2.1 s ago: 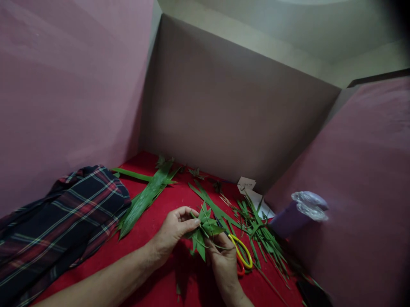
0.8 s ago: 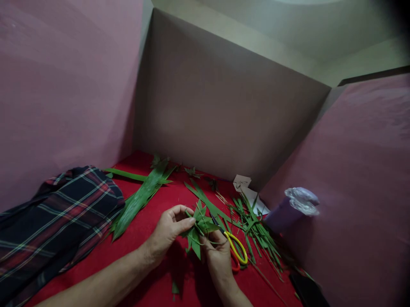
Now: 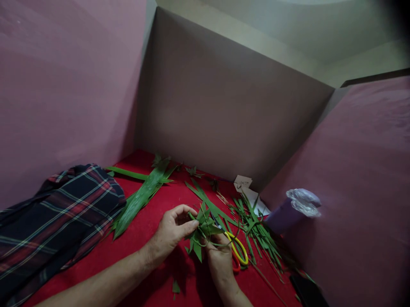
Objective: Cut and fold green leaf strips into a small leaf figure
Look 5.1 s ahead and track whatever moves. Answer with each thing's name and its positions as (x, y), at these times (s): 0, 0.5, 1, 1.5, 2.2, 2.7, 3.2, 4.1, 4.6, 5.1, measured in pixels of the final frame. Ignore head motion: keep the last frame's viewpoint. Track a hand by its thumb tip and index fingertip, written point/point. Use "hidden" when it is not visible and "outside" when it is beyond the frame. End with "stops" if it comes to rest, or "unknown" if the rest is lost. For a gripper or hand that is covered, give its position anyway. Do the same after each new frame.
green leaf butterfly figure: (202, 229) (202, 229) (202, 229) (198, 224) (201, 227) (202, 228) (201, 227) (199, 216) (196, 219) (197, 221)
left hand: (200, 221)/(197, 217) (201, 223)/(197, 219) (200, 223)/(196, 220) (198, 217)/(193, 215) (199, 220)/(195, 218) (200, 221)/(196, 219) (199, 220)/(195, 218) (194, 215)/(193, 209) (193, 214)/(192, 210) (196, 216)/(193, 212)
right hand: (200, 234)/(199, 230) (199, 236)/(200, 231) (199, 235)/(199, 232) (201, 235)/(199, 230) (200, 234)/(198, 230) (199, 235)/(199, 234) (199, 234)/(199, 236) (196, 238)/(197, 241) (220, 220)/(211, 219) (228, 214)/(220, 215)

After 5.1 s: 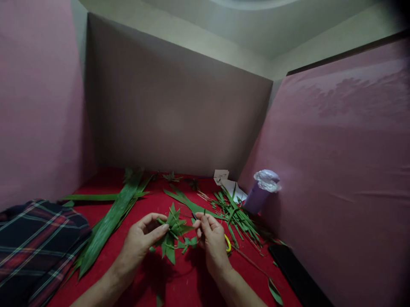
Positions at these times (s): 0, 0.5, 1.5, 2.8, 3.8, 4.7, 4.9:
green leaf butterfly figure: (172, 230) (167, 227) (167, 234) (173, 238) (172, 245) stops
left hand: (169, 226)/(167, 222) (164, 220)/(164, 218) (165, 228)/(168, 223) (171, 230)/(174, 224) (171, 234)/(172, 228) (173, 236)/(175, 229) (173, 237)/(175, 230)
right hand: (202, 214)/(197, 216) (190, 224)/(190, 231) (180, 236)/(182, 245) (178, 242)/(175, 248) (171, 250)/(172, 263) (170, 251)/(173, 258) (170, 255)/(173, 257)

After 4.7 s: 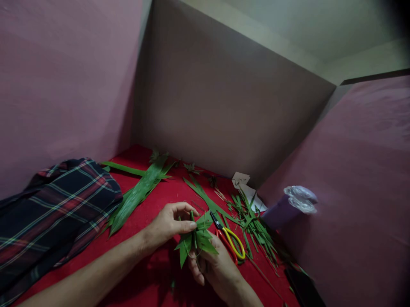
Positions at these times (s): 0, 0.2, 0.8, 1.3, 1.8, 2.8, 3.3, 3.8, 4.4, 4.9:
green leaf butterfly figure: (195, 235) (196, 235) (195, 234) (195, 231) (196, 231) (193, 221) (188, 211) stops
left hand: (198, 224)/(199, 218) (198, 224)/(199, 218) (198, 224)/(198, 218) (197, 221)/(196, 215) (197, 221)/(196, 216) (191, 212)/(192, 208) (186, 204)/(186, 202) (187, 203)/(186, 201) (187, 202)/(185, 197) (187, 200)/(185, 192)
right hand: (194, 238)/(193, 244) (194, 241)/(194, 244) (194, 249)/(192, 233) (194, 251)/(195, 239) (192, 242)/(196, 247) (196, 236)/(197, 241) (196, 240)/(193, 235) (204, 229)/(200, 229) (202, 232)/(197, 229) (208, 230)/(201, 227)

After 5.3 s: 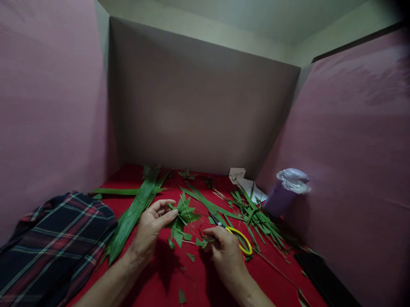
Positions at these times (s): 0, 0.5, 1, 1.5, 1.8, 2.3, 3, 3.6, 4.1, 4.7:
green leaf butterfly figure: (182, 218) (179, 216) (181, 218) (188, 227) (189, 227) (185, 224) (185, 226) (185, 232) (186, 232) (191, 238)
left hand: (177, 211)/(175, 204) (177, 210)/(174, 205) (178, 211)/(176, 206) (186, 217)/(184, 211) (187, 218)/(184, 212) (182, 216)/(181, 210) (184, 221)/(186, 214) (185, 224)/(189, 217) (185, 225)/(190, 216) (192, 227)/(195, 219)
right hand: (212, 241)/(202, 238) (209, 235)/(205, 229) (211, 226)/(205, 234) (213, 221)/(216, 223) (214, 220)/(213, 229) (206, 234)/(211, 242) (203, 246)/(211, 253) (205, 250)/(211, 254) (205, 252)/(210, 256) (203, 253)/(205, 257)

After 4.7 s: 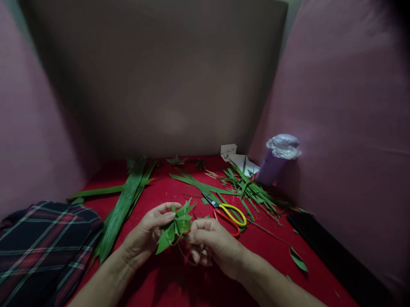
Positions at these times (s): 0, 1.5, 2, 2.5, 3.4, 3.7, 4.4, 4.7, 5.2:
left hand: (177, 215)/(180, 206) (170, 217)/(170, 204) stops
right hand: (190, 239)/(193, 242) (179, 236)/(184, 241) (179, 235)/(183, 239) (182, 236)/(186, 241) (180, 238)/(184, 242) (179, 239)/(185, 238) (179, 238)/(183, 237) (180, 236)/(185, 236) (179, 235)/(183, 232)

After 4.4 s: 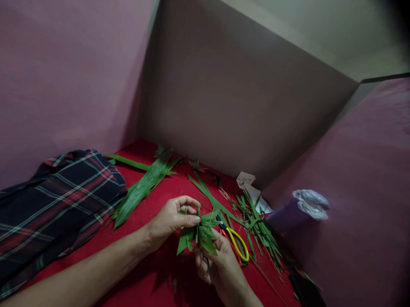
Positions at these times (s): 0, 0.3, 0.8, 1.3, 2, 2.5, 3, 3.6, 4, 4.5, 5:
green leaf butterfly figure: (198, 232) (198, 232) (199, 231) (198, 231) (198, 231) (198, 232) (199, 232) (196, 225) (196, 221) (198, 226) (199, 227)
right hand: (201, 239)/(200, 240) (201, 238)/(201, 239) (201, 237)/(200, 235) (203, 237)/(201, 237) (204, 237)/(201, 236) (203, 235)/(201, 235) (203, 237)/(200, 233) (208, 229)/(205, 234) (202, 243)/(199, 240) (208, 243)/(202, 245) (207, 246)/(201, 248)

